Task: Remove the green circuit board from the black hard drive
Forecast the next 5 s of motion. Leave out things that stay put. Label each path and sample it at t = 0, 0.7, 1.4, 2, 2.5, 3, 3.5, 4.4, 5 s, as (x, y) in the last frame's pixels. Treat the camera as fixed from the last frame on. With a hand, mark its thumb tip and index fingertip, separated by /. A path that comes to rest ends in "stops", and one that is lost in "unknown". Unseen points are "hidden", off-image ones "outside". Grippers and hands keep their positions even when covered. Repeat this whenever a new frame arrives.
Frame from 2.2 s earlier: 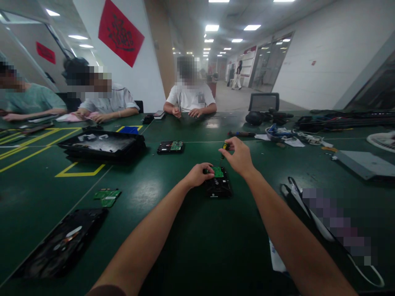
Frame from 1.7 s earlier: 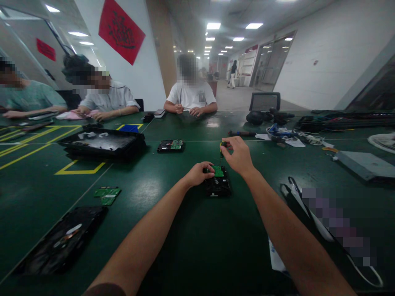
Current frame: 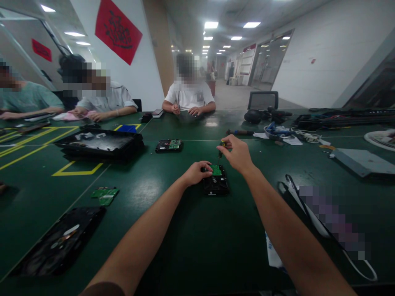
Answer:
left hand: (211, 174)/(212, 172) (211, 174)/(212, 172) (211, 174)/(212, 172) (211, 174)/(212, 172) (212, 173)/(207, 172) (212, 173)/(202, 173) stops

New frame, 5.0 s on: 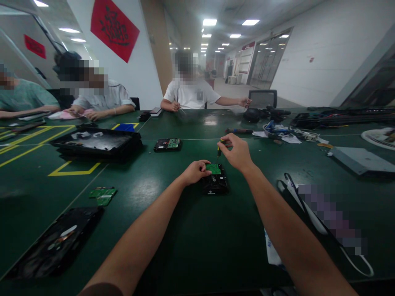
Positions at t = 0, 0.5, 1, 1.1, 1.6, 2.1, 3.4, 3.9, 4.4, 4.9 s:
left hand: (211, 173)/(201, 172) (211, 172)/(201, 173) (211, 172)/(201, 172) (211, 172)/(202, 173) (211, 172)/(202, 172) (211, 172)/(201, 172) (210, 173)/(201, 172) (211, 172)/(202, 172) (211, 173)/(210, 170) (211, 173)/(211, 170)

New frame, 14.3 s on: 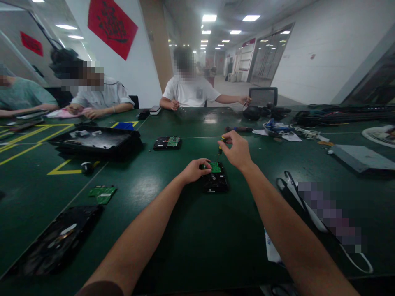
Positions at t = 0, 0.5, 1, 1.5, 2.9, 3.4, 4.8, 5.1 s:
green and yellow screwdriver: (220, 150) (220, 150) (219, 150) (218, 149) (230, 131) (238, 119) (239, 159) hidden
right hand: (220, 141)/(222, 138) (220, 141)/(221, 138) (220, 142)/(220, 138) (219, 143)/(218, 137) (227, 131)/(227, 117) (245, 99)/(244, 80) (235, 160)/(235, 156) (234, 161)/(233, 159)

